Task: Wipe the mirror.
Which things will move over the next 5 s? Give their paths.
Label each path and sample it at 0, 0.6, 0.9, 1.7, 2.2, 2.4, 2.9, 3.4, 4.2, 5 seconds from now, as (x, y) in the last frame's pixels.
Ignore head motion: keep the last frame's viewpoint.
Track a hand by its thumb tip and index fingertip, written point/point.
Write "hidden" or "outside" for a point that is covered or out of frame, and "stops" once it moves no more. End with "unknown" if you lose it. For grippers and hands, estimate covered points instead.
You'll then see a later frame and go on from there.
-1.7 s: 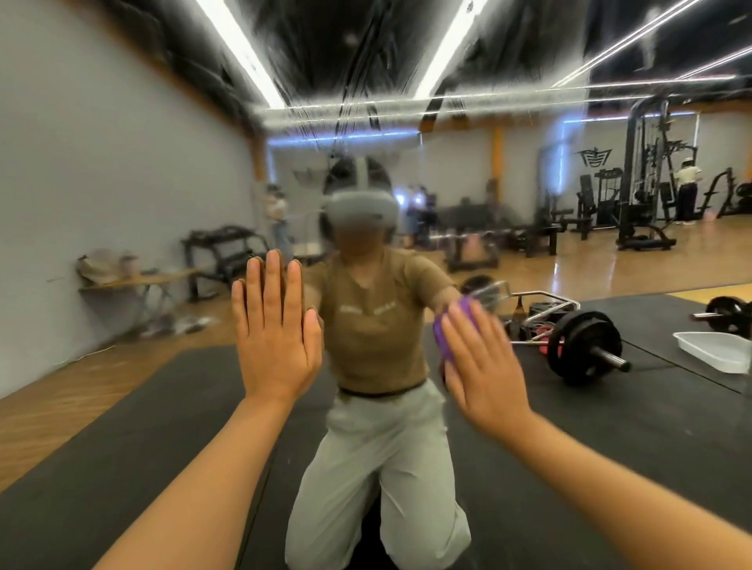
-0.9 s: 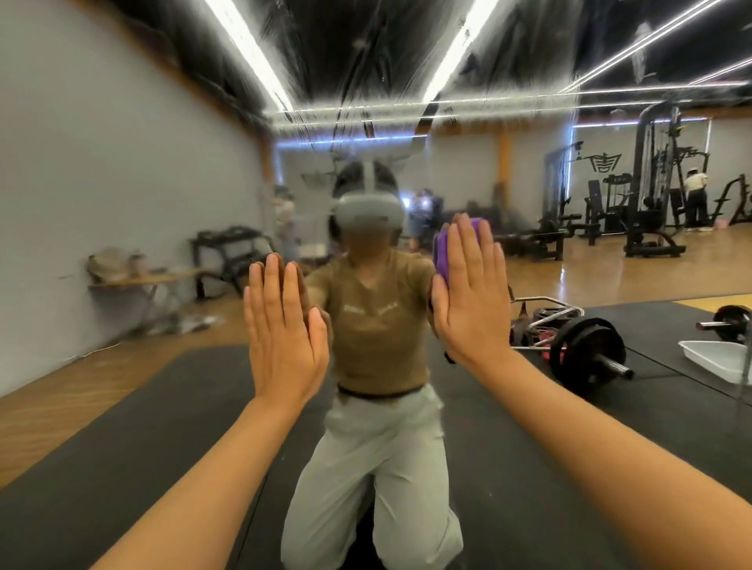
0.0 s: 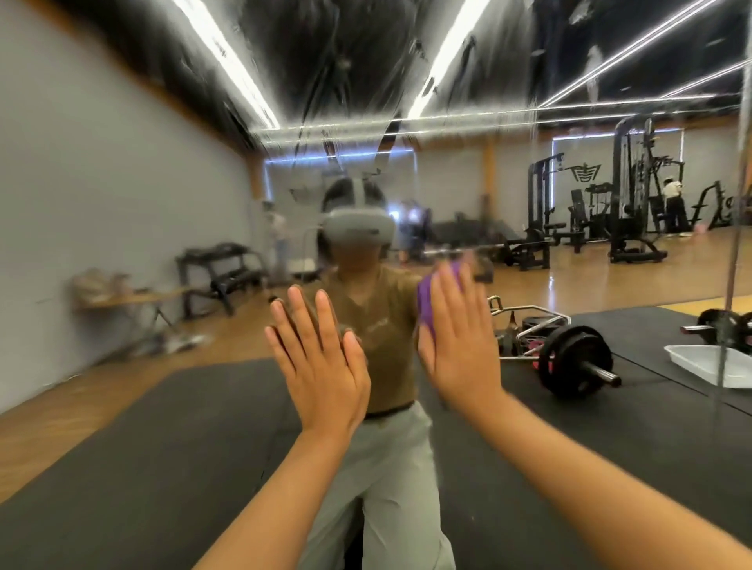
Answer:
purple cloth: (442, 294) (486, 203) (487, 325) (491, 328) (505, 314) (505, 354) (512, 318) (529, 335) (534, 338) (524, 364)
left hand: (345, 330)/(313, 291) (383, 318)/(316, 299) stops
right hand: (423, 320)/(438, 272) (476, 231)/(481, 179) (477, 349)/(483, 304) (478, 349)/(499, 302) (495, 331)/(511, 286) (497, 370)/(512, 325) (500, 332)/(518, 290) (522, 336)/(527, 307) (524, 338)/(518, 309) (507, 376)/(512, 344)

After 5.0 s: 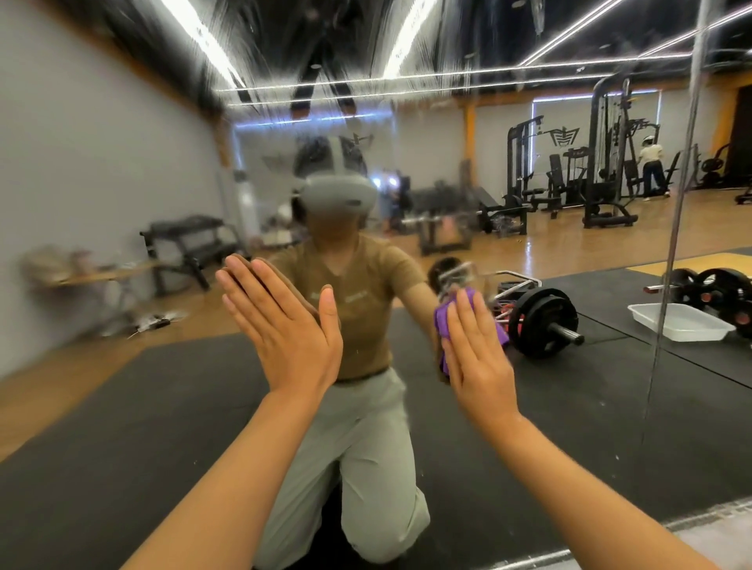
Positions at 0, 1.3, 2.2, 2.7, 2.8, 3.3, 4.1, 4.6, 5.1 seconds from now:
purple cloth: (468, 323) (379, 259) (416, 273) (450, 475) (457, 431) (427, 442) (370, 484) (357, 316) (334, 487)
left hand: (323, 282)/(249, 263) (317, 398)/(275, 345) (333, 433)/(290, 376) (341, 433)/(295, 376) (340, 434)/(295, 378) (335, 430)/(293, 381) (293, 461)/(265, 413) (272, 466)/(242, 415) (238, 478)/(205, 424)
right hand: (451, 336)/(456, 304) (378, 279)/(359, 241) (412, 297)/(401, 256) (461, 499)/(422, 497) (454, 461)/(421, 447) (420, 475)/(390, 455) (381, 516)/(334, 504) (350, 339)/(343, 298) (345, 515)/(296, 504)

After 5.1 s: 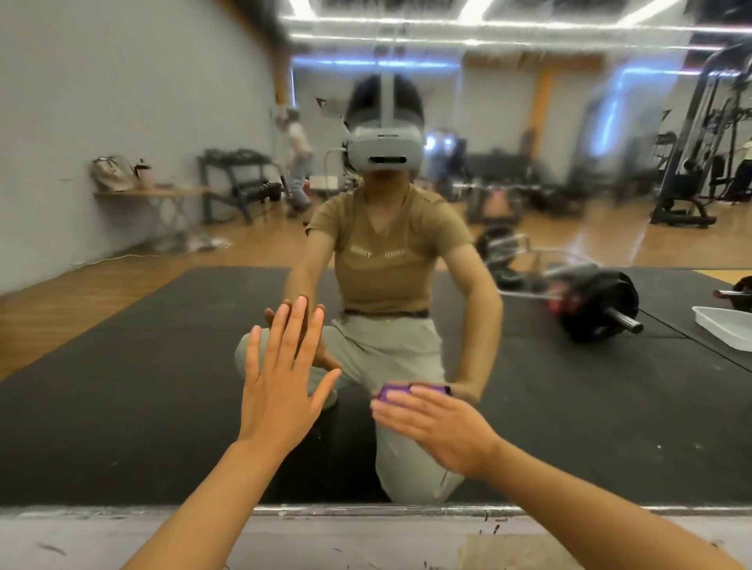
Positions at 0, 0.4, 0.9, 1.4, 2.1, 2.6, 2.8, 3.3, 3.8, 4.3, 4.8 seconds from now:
purple cloth: (411, 395) (433, 208) (375, 396) (362, 281) (354, 180) (331, 411) (311, 326) (309, 367) (322, 227) (301, 401) (220, 197)
left hand: (334, 362)/(310, 304) (319, 350)/(300, 292) (299, 355)/(285, 301) (281, 355)/(257, 302) (271, 365)/(236, 305) (253, 369)/(225, 310) (245, 368)/(223, 311) (231, 370)/(198, 313) (222, 377)/(193, 320) (213, 383)/(191, 327) (193, 376)/(149, 316)
right hand: (418, 423)/(376, 402) (419, 234)/(420, 181) (381, 423)/(337, 406) (357, 309)/(346, 264) (345, 198)/(345, 144) (346, 440)/(294, 426) (328, 346)/(290, 314) (308, 396)/(269, 369) (318, 246)/(313, 197) (309, 430)/(260, 411) (215, 226)/(198, 169)

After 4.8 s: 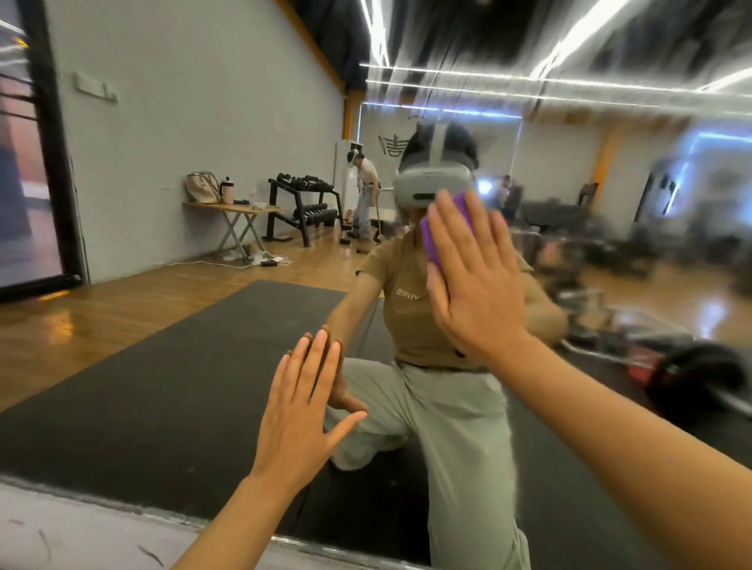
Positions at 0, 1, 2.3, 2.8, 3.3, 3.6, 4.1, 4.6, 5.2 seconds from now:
purple cloth: (451, 230) (376, 340) (370, 449) (414, 333) (364, 482) (417, 345) (370, 518) (411, 414) (388, 448)
left hand: (363, 405)/(333, 337) (313, 383)/(287, 329) (320, 432)/(298, 374) (322, 433)/(298, 376) (324, 433)/(295, 373) (328, 430)/(297, 379) (334, 442)/(307, 394) stops
right hand: (434, 258)/(439, 202) (366, 382)/(344, 339) (392, 485)/(336, 454) (409, 361)/(394, 322) (384, 512)/(333, 488) (417, 368)/(405, 326) (401, 554)/(344, 518) (403, 437)/(395, 400) (396, 475)/(364, 440)

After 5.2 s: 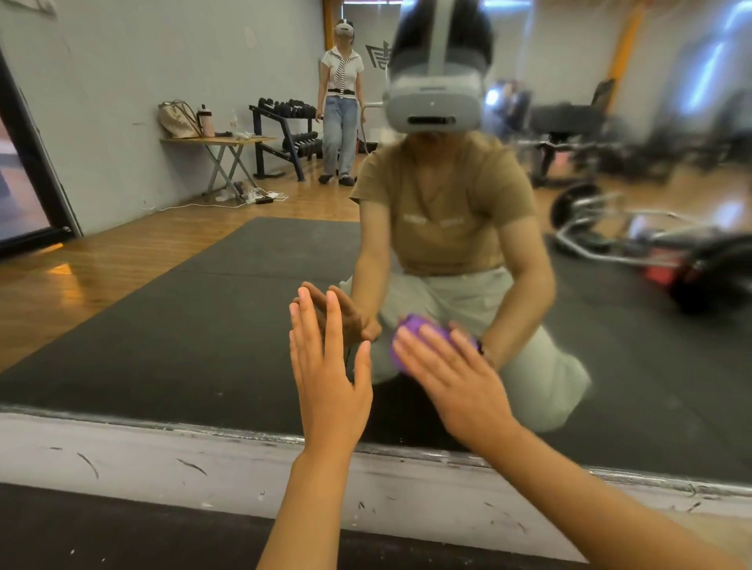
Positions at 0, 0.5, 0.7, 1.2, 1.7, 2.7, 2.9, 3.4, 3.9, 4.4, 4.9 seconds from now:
purple cloth: (425, 342) (444, 397) (445, 420) (477, 339) (500, 357) (556, 262) (524, 306) (510, 380) (530, 377) (588, 306) (560, 442)
left hand: (366, 339)/(329, 289) (385, 335)/(336, 293) (395, 334)/(337, 295) (408, 323)/(357, 297) (422, 331)/(383, 298) (421, 329)/(381, 297) (421, 326)/(380, 297) (433, 325)/(385, 296) (433, 324)/(385, 298) (465, 331)/(425, 299) (478, 328)/(425, 299)
right hand: (435, 370)/(399, 334) (439, 429)/(417, 388) (444, 457)/(419, 408) (460, 360)/(481, 322) (485, 373)/(509, 334) (527, 283)/(566, 236) (490, 330)/(521, 284) (488, 397)/(512, 359) (506, 398)/(526, 360) (562, 323)/(598, 278) (539, 453)/(555, 415)

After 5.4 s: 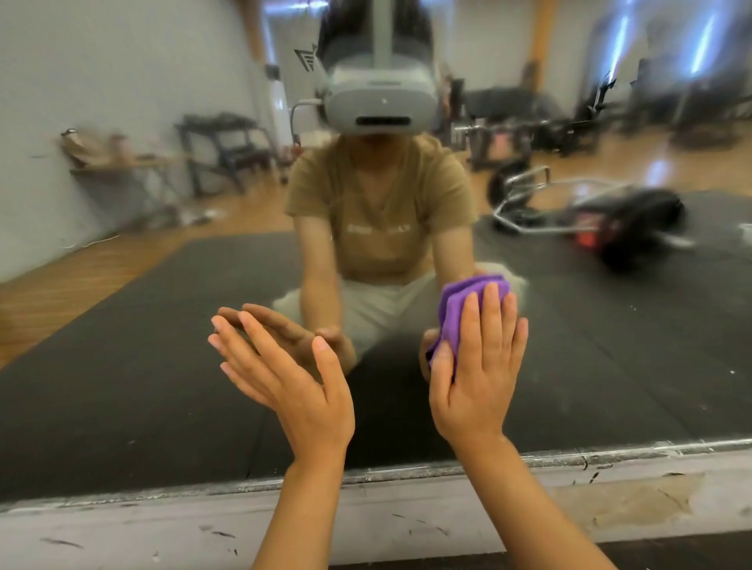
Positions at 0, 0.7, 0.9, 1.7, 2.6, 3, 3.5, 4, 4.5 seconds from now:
purple cloth: (470, 315) (495, 303) (510, 336) (549, 292) (625, 236) (560, 423) (599, 278) (557, 404) (587, 332)
left hand: (311, 335)/(238, 314) (324, 335)/(263, 308) (344, 339)/(286, 308) (363, 335)/(300, 308) (387, 335)/(343, 292) (387, 331)/(342, 291) (393, 329)/(344, 292) stops
right hand: (451, 336)/(478, 287) (472, 321)/(508, 274) (489, 354)/(527, 313) (530, 310)/(581, 267) (601, 257)/(658, 211) (538, 434)/(576, 399) (568, 298)/(622, 252) (531, 413)/(574, 380) (561, 346)/(612, 305)

